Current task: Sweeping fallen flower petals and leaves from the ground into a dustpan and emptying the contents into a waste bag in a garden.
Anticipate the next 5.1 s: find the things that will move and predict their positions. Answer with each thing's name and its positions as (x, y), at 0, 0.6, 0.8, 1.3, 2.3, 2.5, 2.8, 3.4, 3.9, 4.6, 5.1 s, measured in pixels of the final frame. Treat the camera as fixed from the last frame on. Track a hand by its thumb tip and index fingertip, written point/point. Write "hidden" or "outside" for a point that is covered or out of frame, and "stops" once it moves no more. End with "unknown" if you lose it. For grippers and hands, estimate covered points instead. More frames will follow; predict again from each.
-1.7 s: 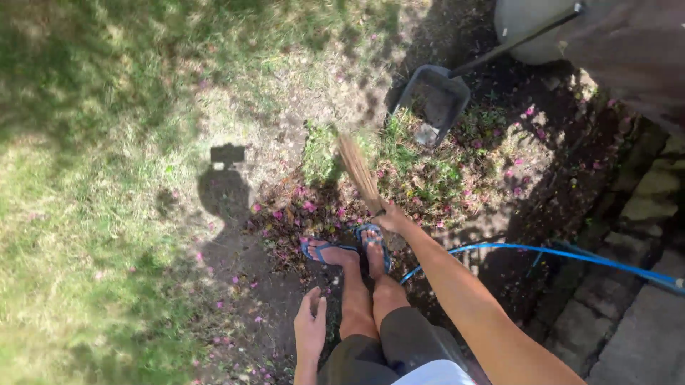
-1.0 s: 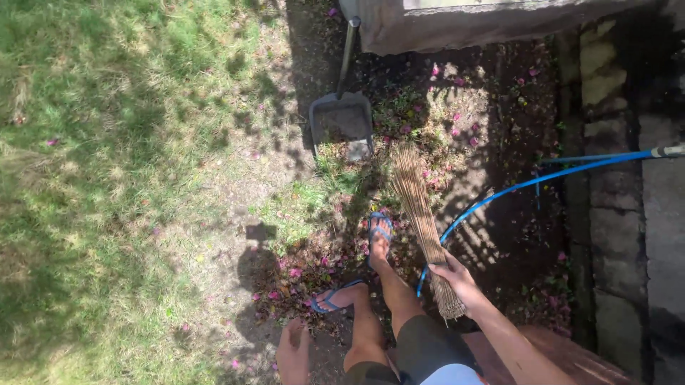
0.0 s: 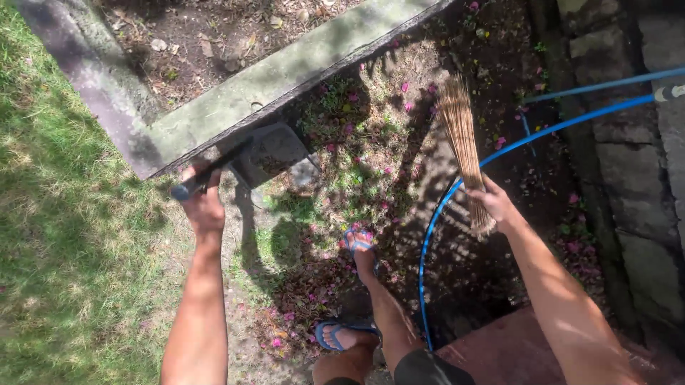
stick broom: (467, 155) (355, 217) (384, 175) (330, 216) (283, 233) (323, 203) (240, 253) (261, 262) (282, 219) (249, 290) (259, 340)
gray long-handled dustpan: (268, 155) (214, 186) (211, 185) (208, 185) (206, 190) (209, 192) (211, 205) (216, 217) (220, 225) (219, 251) (222, 268)
pile of petals, leaves and grass: (342, 123) (308, 149) (297, 152) (270, 166) (226, 181) (220, 190) (201, 206) (202, 216) (210, 230) (172, 282) (146, 338)
left hand: (216, 174)/(205, 168) (145, 245)/(124, 251) (132, 228)/(112, 233) (166, 225)/(159, 228) (169, 241)/(168, 240) (171, 242)/(171, 240) (176, 257)/(175, 257) (195, 280)/(197, 277) (197, 289)/(191, 287) (159, 375)/(167, 377) outside
right hand: (462, 189)/(477, 172) (365, 262)/(371, 230) (390, 228)/(402, 198) (347, 248)/(353, 222) (287, 286)/(301, 252) (311, 250)/(326, 223) (228, 295)/(254, 271) (260, 308)/(272, 275) (285, 260)/(293, 225) (297, 346)/(277, 317) outside/(309, 360)

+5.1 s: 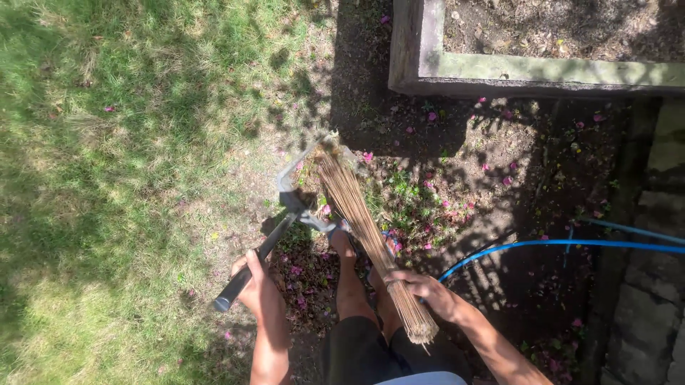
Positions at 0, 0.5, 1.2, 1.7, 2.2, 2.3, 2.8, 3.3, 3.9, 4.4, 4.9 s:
stick broom: (369, 237) (374, 217) (96, 145) outside outside outside outside outside hidden hidden hidden
gray long-handled dustpan: (308, 192) (274, 196) (62, 102) outside outside outside outside outside hidden hidden hidden
pile of petals, leaves and grass: (323, 182) (280, 177) (44, 73) outside outside outside outside outside hidden hidden hidden
left hand: (250, 254)/(255, 259) (197, 277)/(211, 286) outside/(0, 192) outside outside outside outside outside unknown
right hand: (412, 289)/(388, 276) (412, 257)/(372, 237) (134, 175)/(77, 182) outside outside outside outside unknown

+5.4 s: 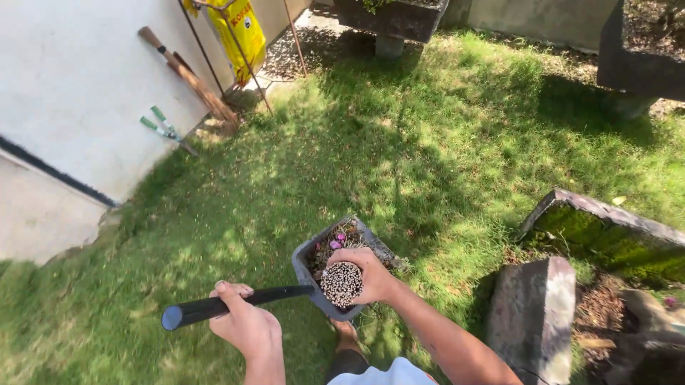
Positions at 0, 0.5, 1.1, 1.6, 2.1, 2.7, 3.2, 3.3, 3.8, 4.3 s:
stick broom: (342, 276) (307, 124) outside outside outside outside outside outside outside outside
gray long-handled dustpan: (326, 269) (299, 125) (258, 12) outside outside outside outside outside outside outside
pile of petals, leaves and grass: (334, 250) (311, 117) (262, 8) outside outside outside outside outside outside outside
left hand: (219, 287)/(236, 299) (209, 120)/(225, 129) (186, 4)/(193, 7) outside outside outside outside outside outside outside
right hand: (336, 306)/(326, 273) (290, 135)/(291, 121) outside outside outside outside outside outside outside outside

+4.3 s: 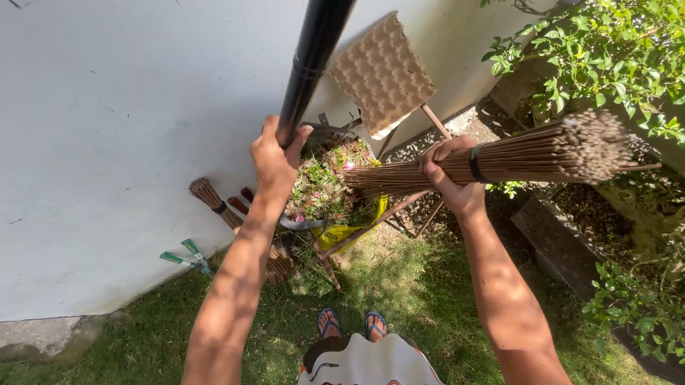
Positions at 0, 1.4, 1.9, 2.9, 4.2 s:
stick broom: (466, 166) (449, 145) (407, 101) (466, 76) (418, 123)
gray long-handled dustpan: (310, 182) (290, 187) (274, 192) (273, 192) (201, 246)
left hand: (313, 126)/(294, 137) (290, 122)/(268, 132) (255, 137)/(232, 147) (240, 138)/(218, 157) (56, 287)/(64, 285)
right hand: (425, 163)/(435, 160) (415, 145)/(424, 141) (379, 109)/(386, 106) (440, 66)/(460, 56) (379, 139)/(391, 141)

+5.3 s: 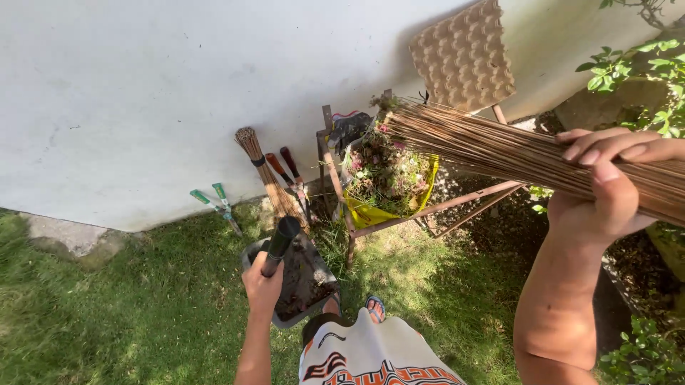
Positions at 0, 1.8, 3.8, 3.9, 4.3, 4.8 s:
stick broom: (546, 160) hidden hidden (570, 240) (593, 262) (592, 258)
gray long-handled dustpan: (293, 278) (291, 294) (311, 300) stops
handful of grass clippings: (334, 244) (334, 244) (303, 201) (304, 180) (408, 133) (386, 163)
left hand: (280, 262)/(272, 274) (287, 351)/(277, 350) (301, 211)/(306, 215) (306, 189)/(313, 192) (398, 141)/(395, 151) (378, 155)/(371, 143)

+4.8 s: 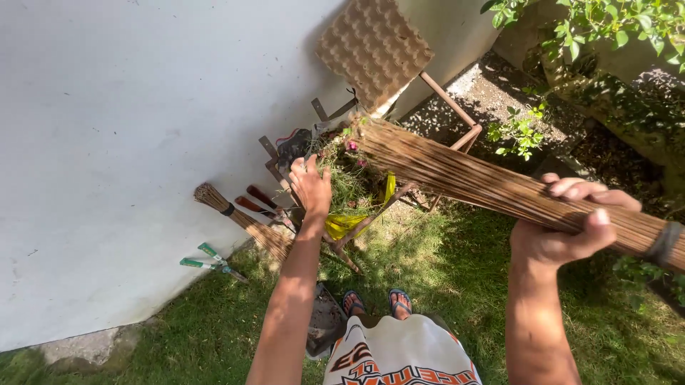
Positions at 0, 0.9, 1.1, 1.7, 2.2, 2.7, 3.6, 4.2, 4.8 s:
stick broom: (530, 199) (512, 207) (521, 207) (513, 203) (510, 191) (353, 246) (320, 315) (354, 305) outside
gray long-handled dustpan: (324, 323) (324, 323) (324, 323) (324, 323) (324, 323) (324, 323) (295, 340) (301, 349) outside
handful of grass clippings: (337, 171) (329, 163) (331, 174) (330, 183) (330, 183) hidden hidden hidden hidden
left hand: (326, 167)/(315, 158) (348, 180)/(347, 165) (325, 181)/(329, 173) (330, 193)/(314, 166) (337, 215)/(316, 184) (326, 247)/(331, 235) (325, 370)/outside (317, 377)/(315, 377) outside
right hand: (597, 215)/(598, 202) (523, 211)/(538, 201) (552, 209)/(560, 201) (579, 216)/(589, 203) (655, 252)/(625, 227) (396, 270)/(394, 240) (357, 329)/(354, 296) (379, 311)/(377, 281) outside/(347, 377)

